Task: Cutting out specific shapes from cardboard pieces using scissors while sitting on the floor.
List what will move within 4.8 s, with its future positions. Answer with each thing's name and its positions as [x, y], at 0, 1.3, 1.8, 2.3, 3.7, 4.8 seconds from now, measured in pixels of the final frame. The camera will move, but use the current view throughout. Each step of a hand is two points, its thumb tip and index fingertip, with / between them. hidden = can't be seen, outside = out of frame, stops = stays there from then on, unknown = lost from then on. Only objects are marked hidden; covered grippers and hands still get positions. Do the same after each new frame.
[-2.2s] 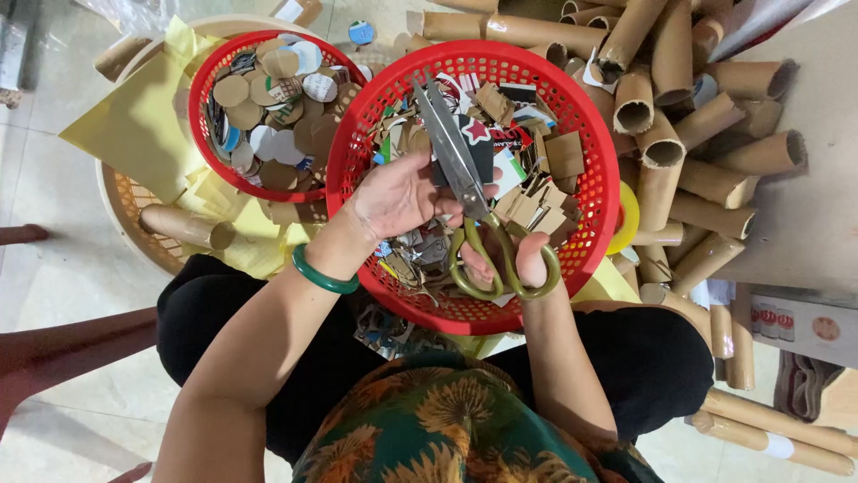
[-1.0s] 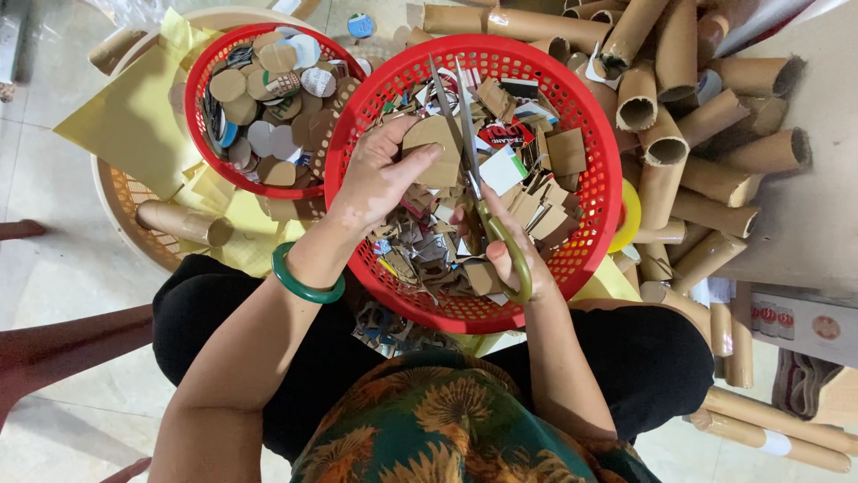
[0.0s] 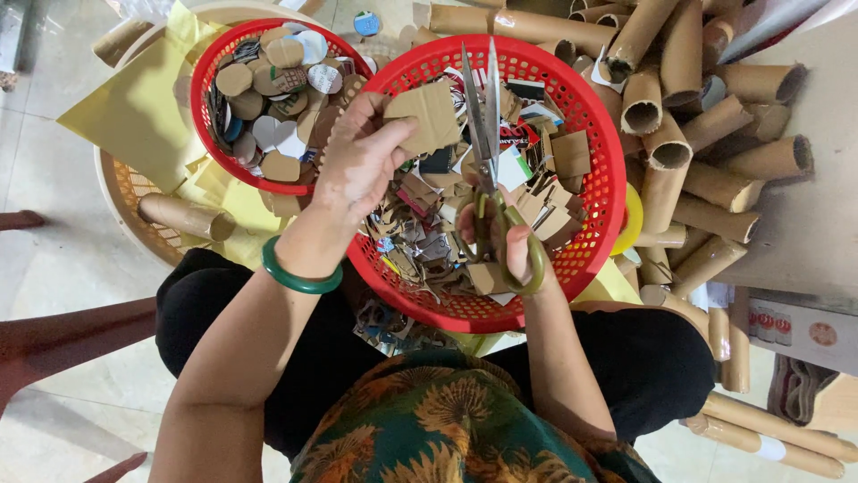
scissors with olive-gold handles: [489, 188] [483, 197] [482, 196] [475, 205] [512, 176] [525, 172]
brown cardboard piece with black star print: [424, 119] [444, 135] [440, 150] [422, 160] [394, 91] [342, 63]
left hand: [411, 122]/[404, 105] [442, 146]/[449, 127] [439, 157]/[449, 137] [419, 162]/[429, 148] [376, 99]/[379, 92] [416, 119]/[418, 109]
right hand: [529, 231]/[470, 176] [518, 252]/[458, 191] [530, 253]/[460, 193] [523, 261]/[455, 201] [541, 203]/[490, 185] [538, 193]/[507, 177]

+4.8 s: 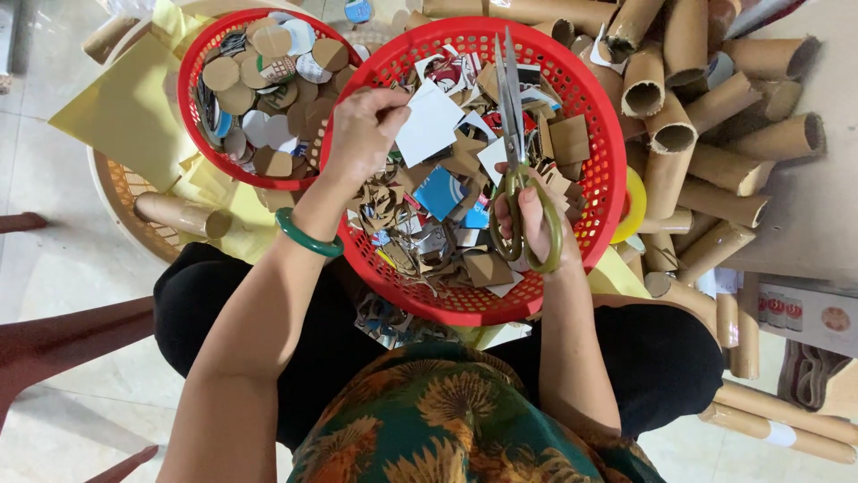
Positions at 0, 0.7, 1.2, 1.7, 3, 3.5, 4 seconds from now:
scissors with olive-gold handles: [515, 164] [485, 180] [470, 184] [473, 183] [468, 180] [458, 184] [455, 181]
white cardboard piece: [426, 122] [424, 103] [428, 123] [429, 134] [419, 137] [411, 148] [400, 118]
left hand: [405, 113]/[407, 103] [409, 116]/[407, 101] [430, 130]/[419, 105] [433, 141]/[429, 111] [416, 127]/[403, 102] [415, 131]/[404, 115] [408, 125]/[400, 104]
right hand: [528, 185]/[498, 169] [521, 214]/[466, 166] [492, 233]/[456, 177] [509, 240]/[453, 176] [521, 240]/[452, 186] [507, 245]/[445, 188] [479, 239]/[443, 188]

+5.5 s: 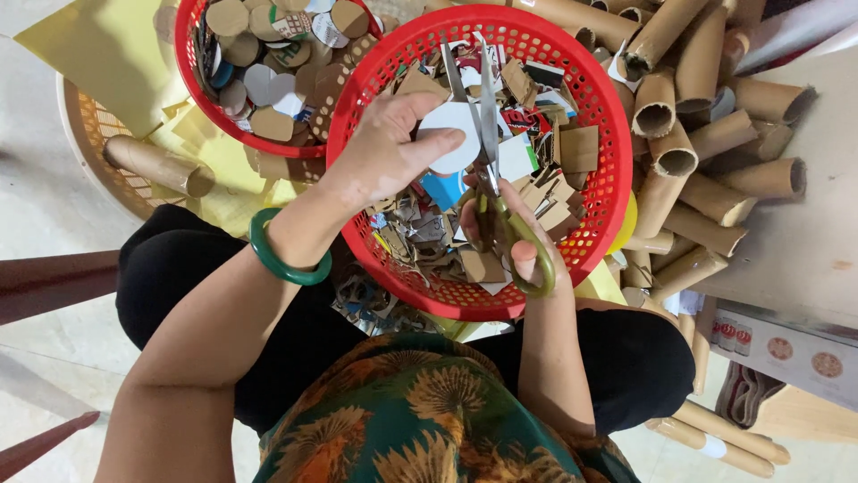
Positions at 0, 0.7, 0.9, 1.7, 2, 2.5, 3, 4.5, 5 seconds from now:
scissors with olive-gold handles: [489, 177] [490, 176] [490, 179] [490, 181] [519, 171] [542, 163] [530, 169] [512, 174] [533, 181]
white cardboard piece: [449, 137] [448, 125] [450, 137] [444, 128] [432, 92] [319, 23] stops
cardboard piece with blue printed side: [445, 186] [445, 186] [445, 186] [445, 186] [445, 186] [455, 180] [454, 113] [510, 103] [515, 127]
left hand: [455, 135]/[458, 119] [456, 131]/[461, 127] [459, 143]/[463, 136] [439, 133]/[447, 116] [421, 105]/[427, 99] [463, 197]/[453, 147] [446, 123]/[436, 89] [484, 129]/[482, 95] [481, 137]/[487, 112]
right hand: [535, 252]/[467, 179] [528, 250]/[469, 178] [537, 250]/[466, 179] [533, 245]/[472, 191] [546, 223]/[493, 182] [558, 199]/[519, 168] [547, 208]/[506, 177] [537, 241]/[485, 166] [570, 253]/[509, 169]

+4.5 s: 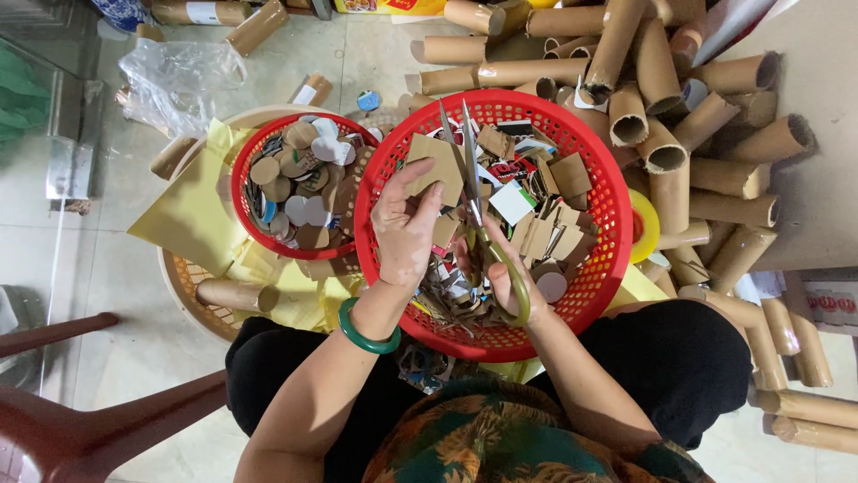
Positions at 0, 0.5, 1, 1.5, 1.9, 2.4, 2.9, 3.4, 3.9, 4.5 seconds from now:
cardboard piece with blue printed side: [434, 169] [443, 186] [422, 180] [422, 199] [426, 207] [409, 191] [409, 200] [419, 202] [408, 190] [412, 191]
left hand: [440, 189]/[430, 164] [439, 196]/[436, 176] [423, 196]/[400, 144] [420, 197]/[417, 176] [420, 200]/[419, 184] [405, 185]/[388, 172] [413, 189]/[401, 176] [433, 205]/[430, 189] [423, 204]/[423, 183] [415, 200]/[419, 188]
right hand: [505, 269]/[460, 215] [525, 272]/[474, 214] [525, 271]/[460, 235] [523, 275]/[458, 235] [513, 282]/[458, 226] [515, 276]/[462, 245] [511, 279]/[456, 246] [507, 283]/[451, 230] [510, 283]/[456, 242] [513, 280]/[456, 244]

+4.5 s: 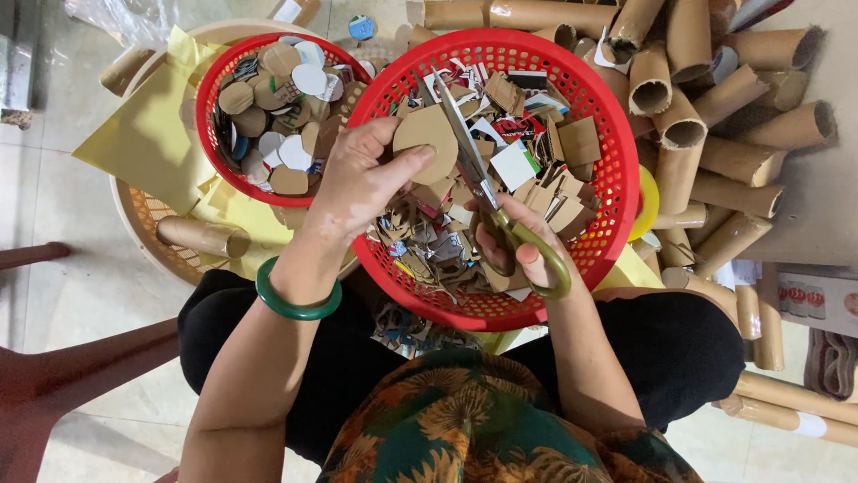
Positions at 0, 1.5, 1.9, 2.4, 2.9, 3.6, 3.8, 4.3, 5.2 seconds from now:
scissors with olive-gold handles: [487, 193] [481, 198] [481, 190] [536, 154] [525, 166] [517, 166] [517, 166] [490, 178] [473, 172]
cardboard piece with blue printed side: [425, 145] [420, 166] [421, 174] [325, 79] stops
green and brown printed cardboard piece: hidden hidden hidden hidden hidden [412, 156] [416, 132] [433, 107] [422, 109]
left hand: [427, 156]/[433, 142] [421, 153]/[429, 147] [425, 166]/[428, 162] [425, 144]/[426, 145] [426, 203]/[415, 141] [405, 169]/[406, 160] [419, 157]/[403, 147] [423, 117]/[424, 100] [422, 114]/[420, 94]
right hand: [533, 257]/[467, 209] [529, 257]/[464, 216] [517, 239]/[468, 210] [552, 183]/[515, 164] [530, 196]/[509, 174] [520, 194]/[505, 172] [518, 195]/[503, 173] [516, 224]/[471, 169] [493, 229]/[460, 179]

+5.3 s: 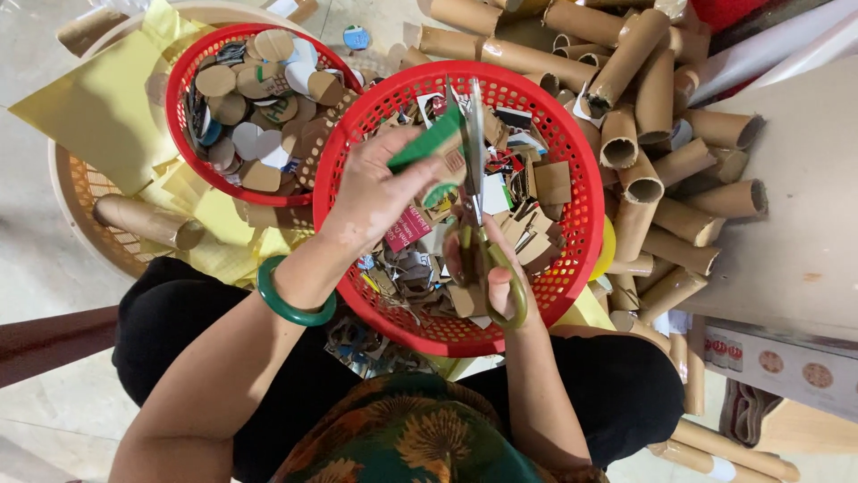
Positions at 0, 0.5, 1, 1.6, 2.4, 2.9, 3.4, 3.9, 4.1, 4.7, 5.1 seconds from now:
scissors with olive-gold handles: [476, 215] [472, 218] [462, 215] [459, 220] [456, 226] [457, 214] stops
green and brown printed cardboard piece: [434, 156] [416, 173] [415, 163] [406, 162] [408, 179] [417, 161] [417, 160] [419, 175] [418, 167] [413, 179] [407, 158]
left hand: [433, 155]/[436, 137] [422, 175]/[430, 157] [424, 160]/[421, 151] [418, 170]/[416, 147] [420, 190]/[413, 175] [433, 171]/[434, 149] [431, 164]/[431, 146] [435, 188]/[430, 173] [430, 183]/[431, 165] [423, 180]/[425, 154] [408, 151]/[411, 153]
right hand: [509, 280]/[454, 208] [513, 283]/[453, 227] [496, 278]/[443, 214] [490, 272]/[445, 235] [496, 289]/[439, 210] [504, 272]/[431, 218] [495, 278]/[435, 215] [511, 279]/[436, 218] [514, 280]/[443, 225] [511, 279]/[442, 227] [500, 275]/[442, 231]

